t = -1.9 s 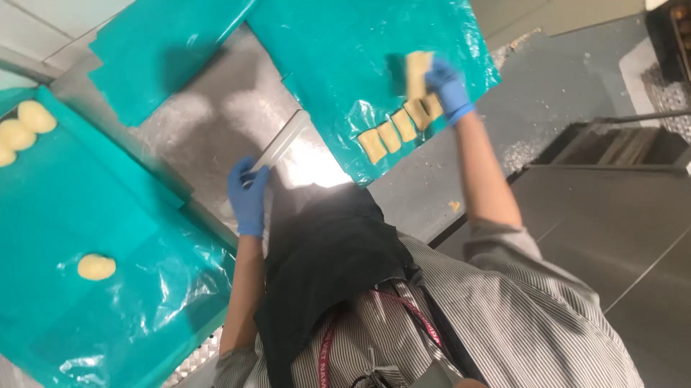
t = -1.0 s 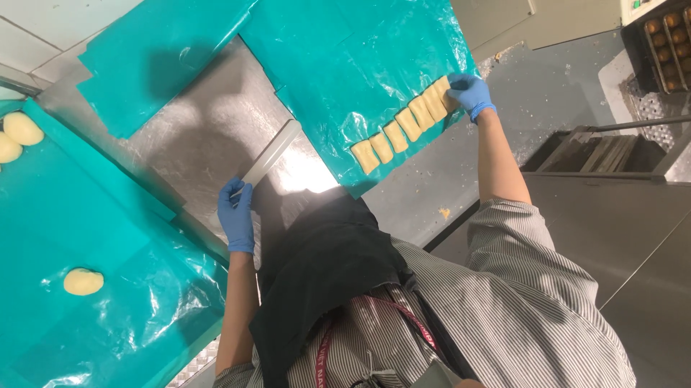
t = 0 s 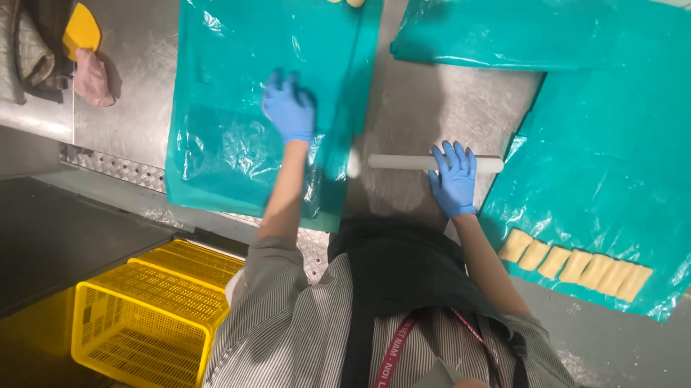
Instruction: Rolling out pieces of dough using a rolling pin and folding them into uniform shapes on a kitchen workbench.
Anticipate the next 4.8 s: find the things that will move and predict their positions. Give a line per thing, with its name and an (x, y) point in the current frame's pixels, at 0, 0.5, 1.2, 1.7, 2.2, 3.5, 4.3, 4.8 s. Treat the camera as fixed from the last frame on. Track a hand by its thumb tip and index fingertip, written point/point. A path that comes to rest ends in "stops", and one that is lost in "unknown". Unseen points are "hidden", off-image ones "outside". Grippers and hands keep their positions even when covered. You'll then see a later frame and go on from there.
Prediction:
white rolling pin: (435, 163) (433, 159) (487, 124) (487, 124) (487, 124) (461, 157) (465, 142) (445, 186)
pale dough piece: (262, 115) (239, 118) (424, 171) (441, 170) (448, 169) (468, 152) stops
left hand: (302, 94)/(293, 74) (229, 117)/(234, 103) (425, 177)/(418, 162) (422, 177)/(425, 161) (416, 173)/(421, 162) (418, 157)/(416, 123) (429, 108)/(429, 75) (403, 186)/(401, 155)
right hand: (426, 174)/(433, 148) (428, 165)/(436, 140) (452, 158)/(455, 148) (436, 177)/(442, 162) (437, 179)/(439, 168) (450, 166)/(469, 141) (463, 126)/(464, 110) (432, 200)/(455, 175)

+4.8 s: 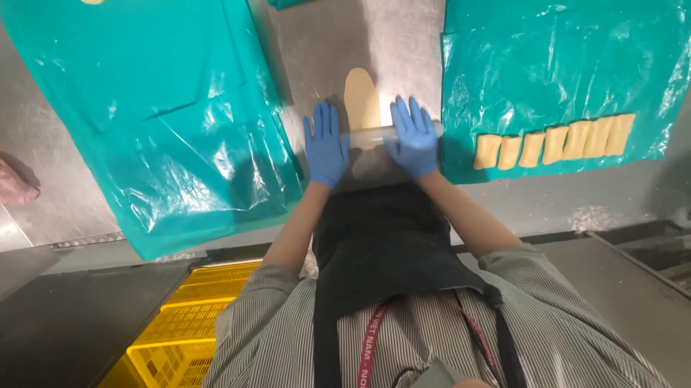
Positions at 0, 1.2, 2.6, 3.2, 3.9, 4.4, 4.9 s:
white rolling pin: (373, 137) (364, 67) stops
pale dough piece: (362, 108) (368, 129) (364, 138) (362, 130) (369, 125) (374, 128) (375, 123)
left hand: (349, 140)/(330, 108) (352, 102)/(351, 86) (366, 144)/(355, 103) (363, 134)/(346, 92) (359, 129)/(354, 96) (363, 128)/(360, 101) (363, 124)/(354, 106)
right hand: (385, 141)/(395, 104) (392, 85)/(386, 83) (374, 134)/(376, 86) (370, 145)/(370, 93) (371, 130)/(369, 100) (370, 127)/(365, 100) (368, 124)/(359, 109)

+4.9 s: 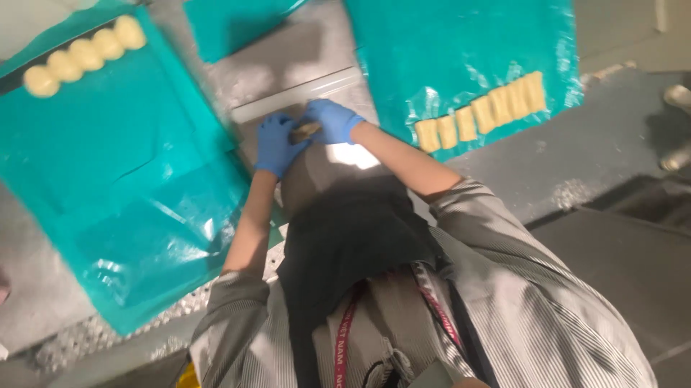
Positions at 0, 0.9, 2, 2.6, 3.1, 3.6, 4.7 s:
white rolling pin: (297, 95) (297, 95) (299, 149) (289, 153) (293, 152) (283, 139) (216, 130)
pale dough piece: (307, 129) (302, 113) (377, 110) (521, 94) (525, 90) (530, 93) (530, 93)
pale dough piece: (65, 66) (65, 66) (65, 66) (65, 66) (65, 66) (65, 66) (13, 62)
left hand: (308, 140)/(296, 126) (310, 122)/(308, 111) (359, 127)/(347, 102) (315, 146)/(305, 132) (320, 147)/(310, 133) (310, 139)/(309, 122) (29, 72)/outside
right hand: (310, 137)/(299, 126) (317, 134)/(311, 113) (386, 108)/(386, 96) (524, 87)/(528, 77) (525, 83)/(532, 71) (403, 77)/(405, 61) (200, 131)/(177, 115)

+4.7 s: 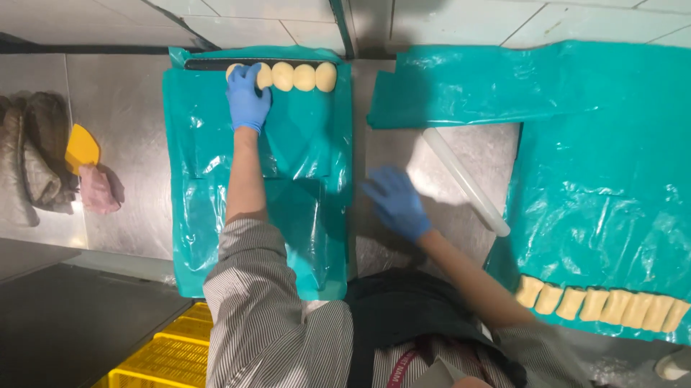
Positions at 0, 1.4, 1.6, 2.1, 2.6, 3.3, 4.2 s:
white rolling pin: (466, 181) (466, 181) (466, 181) (399, 246) (449, 207) (465, 205) (431, 250)
pale dough piece: (235, 75) (254, 66) (245, 70) (298, 115) (435, 254) (436, 270) (472, 278)
pale dough piece: (260, 75) hidden (491, 192) (487, 178) stops
left hand: (269, 90)/(259, 66) (268, 75)/(259, 51) (244, 69)/(236, 53) (284, 115)/(271, 104) (426, 238)/(420, 226) (416, 245)/(417, 228) (410, 250)/(412, 227)
right hand: (373, 207)/(363, 185) (460, 196)/(465, 186) (483, 188)/(502, 176) (402, 265)/(401, 229) (454, 236)/(469, 210) (425, 252)/(430, 234) (456, 261)/(457, 234)

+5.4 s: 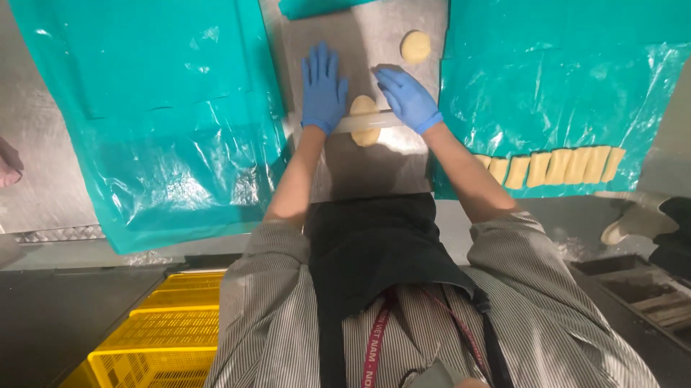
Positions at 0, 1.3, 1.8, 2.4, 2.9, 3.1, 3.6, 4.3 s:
white rolling pin: (368, 122) (386, 112) (386, 90) stops
pale dough piece: (365, 121) (365, 121) (387, 149) (382, 170) (377, 151) (375, 151) (380, 145) (376, 138)
left hand: (343, 79)/(331, 48) (353, 93)/(337, 60) (366, 121)/(365, 99) (367, 131)/(368, 105) (366, 167)/(357, 123) (364, 167)/(356, 123) (365, 147)/(349, 110) (364, 138)/(363, 116)
right hand: (382, 91)/(374, 71) (397, 84)/(402, 50) (390, 110)/(385, 98) (374, 132)/(372, 106) (373, 167)/(377, 125) (373, 162)/(376, 123) (378, 150)/(382, 105) (371, 142)/(368, 118)

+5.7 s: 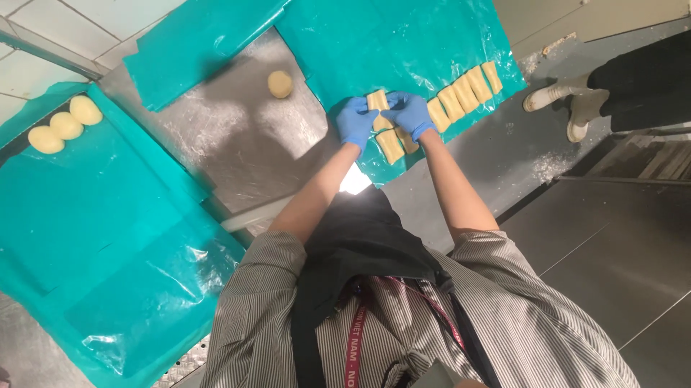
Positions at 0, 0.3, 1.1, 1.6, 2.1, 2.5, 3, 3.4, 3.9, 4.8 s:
white rolling pin: (275, 208) (275, 208) (275, 208) (275, 208) (294, 240) (277, 202) (278, 179) (253, 152) (274, 171) (283, 203)
pale dough piece: (380, 110) (379, 110) (376, 138) stops
pale dough piece: (281, 84) (281, 84) (289, 115) (281, 183) (284, 177) stops
left hand: (377, 111)/(369, 103) (377, 110)/(367, 105) (298, 119)/(282, 100) (276, 189)/(269, 185) (281, 256)/(272, 232) (270, 217)/(255, 203) (259, 179)/(227, 158) (216, 134)/(195, 111) (230, 144)/(198, 122) (250, 220)/(237, 208)
right hand: (382, 112)/(385, 100) (384, 111)/(387, 98) (339, 143)/(336, 126) (289, 184)/(287, 174) (303, 225)/(289, 215) (300, 198)/(287, 182) (279, 158)/(272, 133) (268, 151)/(247, 142) (272, 131)/(253, 106) (324, 215)/(317, 195)

